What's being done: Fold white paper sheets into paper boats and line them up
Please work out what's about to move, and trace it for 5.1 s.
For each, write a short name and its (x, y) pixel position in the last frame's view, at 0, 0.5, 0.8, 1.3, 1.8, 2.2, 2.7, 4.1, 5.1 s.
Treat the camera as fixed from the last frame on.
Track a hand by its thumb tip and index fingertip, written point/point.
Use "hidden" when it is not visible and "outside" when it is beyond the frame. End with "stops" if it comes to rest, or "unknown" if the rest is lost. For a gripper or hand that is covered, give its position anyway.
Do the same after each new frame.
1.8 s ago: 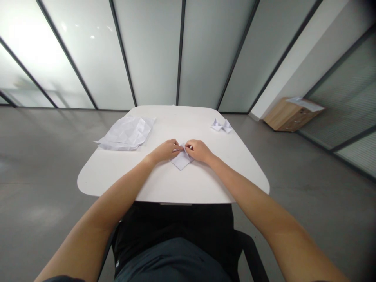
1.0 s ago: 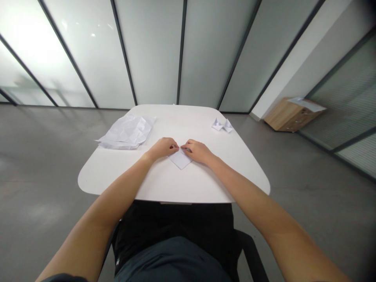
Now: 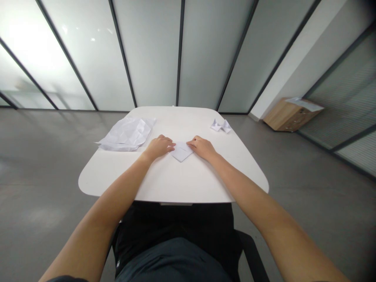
white paper folded into a boat: (182, 152) (180, 149) (179, 148) (180, 148) (180, 147) (180, 147) (180, 147) (179, 144) (180, 143)
left hand: (173, 148)/(175, 146) (172, 145)/(173, 144) (168, 147)/(170, 144) (167, 147)/(168, 146) (164, 148)/(167, 149) (174, 150)/(170, 149) (174, 155)/(178, 152) (178, 151)/(178, 148) (180, 154)/(179, 148)
right hand: (189, 145)/(186, 144) (189, 146)/(187, 144) (190, 146)/(188, 145) (192, 148)/(190, 147) (196, 148)/(190, 149) (191, 149)/(191, 150) (187, 150)/(183, 149) (180, 157)/(178, 148) (178, 156)/(178, 146)

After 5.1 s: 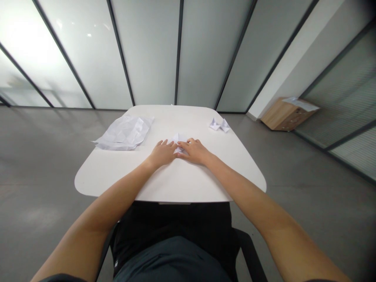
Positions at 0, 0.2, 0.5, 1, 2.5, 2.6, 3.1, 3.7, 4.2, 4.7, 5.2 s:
left hand: (179, 154)/(178, 147) (179, 152)/(178, 146) (179, 152)/(177, 147) (178, 152)/(176, 147) (172, 137)/(171, 134) (172, 136)/(171, 134) (167, 146)/(171, 143) (164, 146)/(169, 146) (165, 146)/(169, 148) (177, 149)/(172, 147) (178, 148)/(175, 148)
right hand: (177, 156)/(177, 145) (177, 155)/(177, 145) (178, 154)/(178, 146) (189, 149)/(188, 145) (189, 137)/(190, 138) (189, 137)/(190, 138) (190, 145)/(187, 144) (191, 146)/(187, 148) (191, 147)/(187, 149) (184, 147)/(183, 148) (179, 149)/(181, 147)

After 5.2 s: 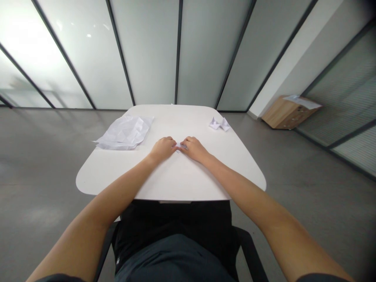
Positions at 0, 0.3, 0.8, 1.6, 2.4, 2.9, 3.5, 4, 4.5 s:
left hand: (178, 147)/(175, 147) (178, 150)/(176, 147) (179, 148)/(175, 146) (179, 149)/(176, 142) (179, 145)/(176, 138) (180, 139)/(182, 137) (180, 145)/(181, 137) (175, 141)/(179, 139) (182, 147)/(181, 138)
right hand: (179, 148)/(181, 146) (178, 151)/(180, 144) (181, 148)/(182, 146) (184, 147)/(188, 144) (183, 146)/(185, 130) (186, 143)/(184, 136) (182, 143)/(181, 140) (183, 137)/(181, 139) (183, 146)/(182, 137)

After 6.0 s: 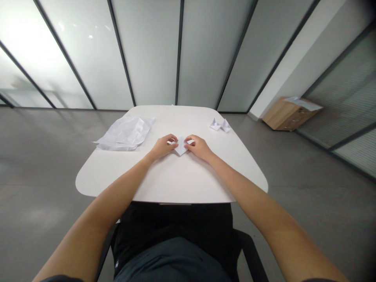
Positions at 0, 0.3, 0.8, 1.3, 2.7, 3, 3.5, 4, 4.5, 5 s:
left hand: (177, 145)/(177, 142) (176, 155)/(176, 147) (174, 146)/(175, 144) (173, 147)/(177, 146) (170, 146)/(176, 145) (172, 147)/(175, 145) (174, 148)/(173, 145) (174, 142)/(175, 140) (172, 149)/(175, 148) (174, 148)/(175, 149)
right hand: (185, 146)/(184, 141) (185, 150)/(183, 149) (185, 148)/(184, 148) (185, 147)/(180, 147) (185, 147)/(181, 145) (186, 147)/(181, 145) (184, 149)/(182, 146) (186, 143)/(183, 139) (185, 149)/(182, 149) (184, 149)/(182, 149)

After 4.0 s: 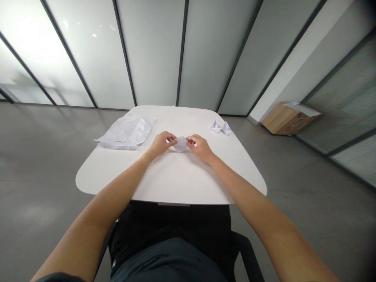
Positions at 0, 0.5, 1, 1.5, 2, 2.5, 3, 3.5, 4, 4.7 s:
left hand: (175, 143)/(176, 141) (173, 149)/(176, 149) (175, 149)/(176, 150) (176, 143)/(176, 143) (175, 144)/(177, 140) (176, 145)/(179, 146) (177, 145)/(179, 143) (176, 147)/(179, 144) (179, 149)/(179, 145) (176, 145)/(180, 140)
right hand: (187, 144)/(185, 140) (186, 150)/(183, 150) (185, 150)/(182, 150) (185, 145)/(183, 146) (184, 146)/(183, 143) (184, 145)/(180, 143) (185, 147)/(181, 144) (185, 152)/(183, 147) (184, 151)/(183, 146) (183, 147)/(182, 145)

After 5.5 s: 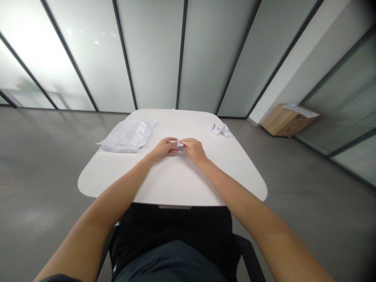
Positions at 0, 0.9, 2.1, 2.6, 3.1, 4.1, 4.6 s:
left hand: (178, 143)/(178, 141) (182, 150)/(180, 139) (180, 143)/(179, 143) (172, 138)/(173, 137) (177, 149)/(169, 140) (177, 148)/(177, 145) (173, 149)/(174, 144)
right hand: (185, 145)/(177, 142) (180, 147)/(181, 141) (181, 144)/(180, 144) (185, 143)/(185, 142) (187, 143)/(186, 142) (183, 148)/(183, 146) (185, 150)/(183, 147)

